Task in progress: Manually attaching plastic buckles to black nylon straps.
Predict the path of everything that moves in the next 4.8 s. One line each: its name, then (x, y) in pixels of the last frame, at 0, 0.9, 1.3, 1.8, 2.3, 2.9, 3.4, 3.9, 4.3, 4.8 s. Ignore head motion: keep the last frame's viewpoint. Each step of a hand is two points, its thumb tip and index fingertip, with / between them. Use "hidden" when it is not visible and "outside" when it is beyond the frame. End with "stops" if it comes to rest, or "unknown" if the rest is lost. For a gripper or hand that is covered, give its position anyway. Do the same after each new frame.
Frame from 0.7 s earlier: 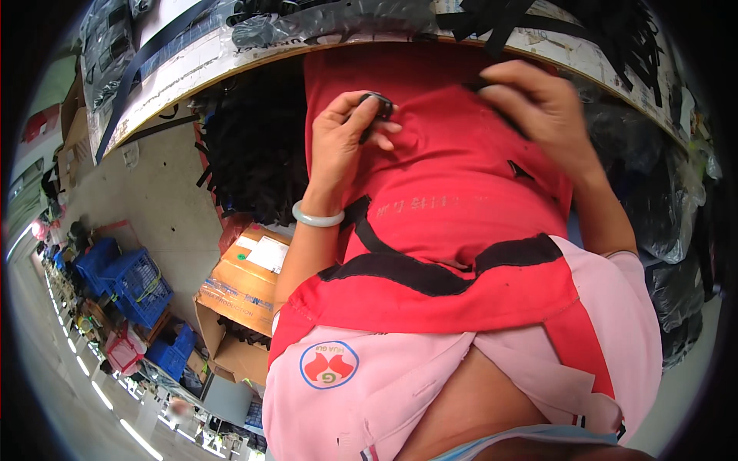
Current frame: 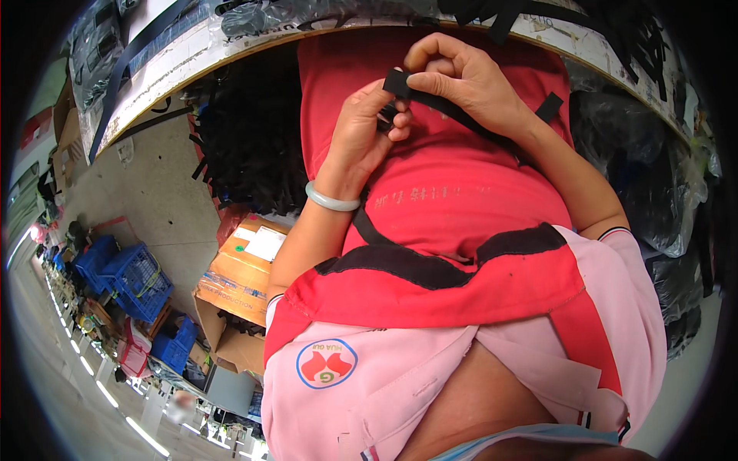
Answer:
black nylon strap: (461, 115) (430, 98) (424, 95) (433, 94) (343, 163) hidden hidden hidden hidden hidden
black plastic buckle: (393, 88) (405, 71) (406, 71) (409, 76) (284, 174) hidden hidden hidden hidden hidden
black nylon strap: hidden hidden hidden hidden (510, 25) (546, 10) (446, 106) (449, 108) (455, 106) (443, 110)
black plastic buckle: (386, 115) hidden hidden hidden hidden (346, 96) (376, 80) (390, 68) (395, 65) (402, 63)
left hand: (388, 83)/(400, 87) (403, 75)/(405, 67) (405, 80)/(407, 65) (409, 84)/(410, 71) (272, 170)/(281, 164) (354, 98)/(354, 73) (389, 87)/(391, 87) (397, 86)/(399, 74) (400, 84)/(399, 71) (391, 72)/(401, 65)
right hand: (415, 83)/(408, 84) (434, 85)/(441, 82) (430, 82)/(437, 75) (426, 73)/(432, 70) (516, 29)/(512, 31) (595, 30)/(593, 9) (421, 79)/(421, 85) (408, 75)/(409, 85) (417, 59)/(412, 78) (419, 67)/(418, 65)

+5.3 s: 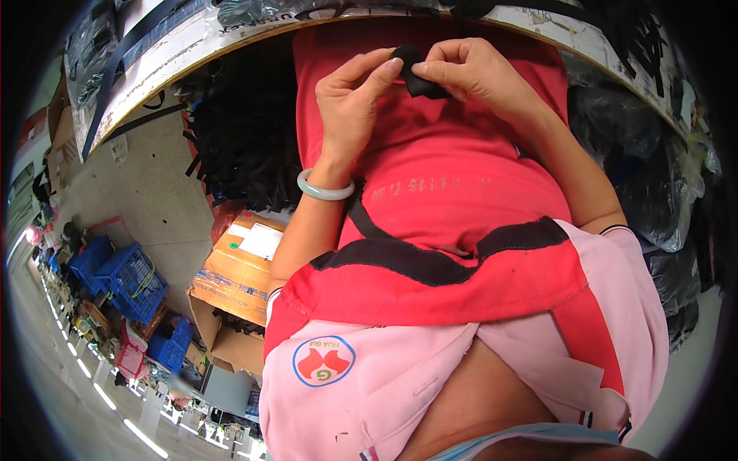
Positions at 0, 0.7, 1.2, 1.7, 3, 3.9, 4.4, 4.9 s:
black plastic buckle: (404, 58) (417, 73) hidden hidden hidden hidden hidden hidden
black plastic buckle: hidden hidden hidden hidden (434, 78) (421, 45) (441, 51) (442, 49)
handful of black plastic buckles: hidden hidden hidden hidden (414, 112) (401, 84) (411, 75) (413, 90)
black nylon strap: hidden hidden hidden hidden hidden (558, 14) (486, 95) (469, 83)
left hand: (396, 64)/(397, 51) (404, 80)/(409, 69) (212, 180)/(198, 169) outside (421, 75)/(430, 86) (426, 54)/(427, 64) (441, 67)/(436, 58) (424, 54)/(433, 55)
right hand: (418, 71)/(440, 85) (426, 61)/(431, 77) (404, 71)/(408, 77) (412, 99)/(412, 98) (441, 67)/(436, 68) (573, 27)/(565, 10) (463, 48)/(452, 66) (456, 56)/(452, 46)

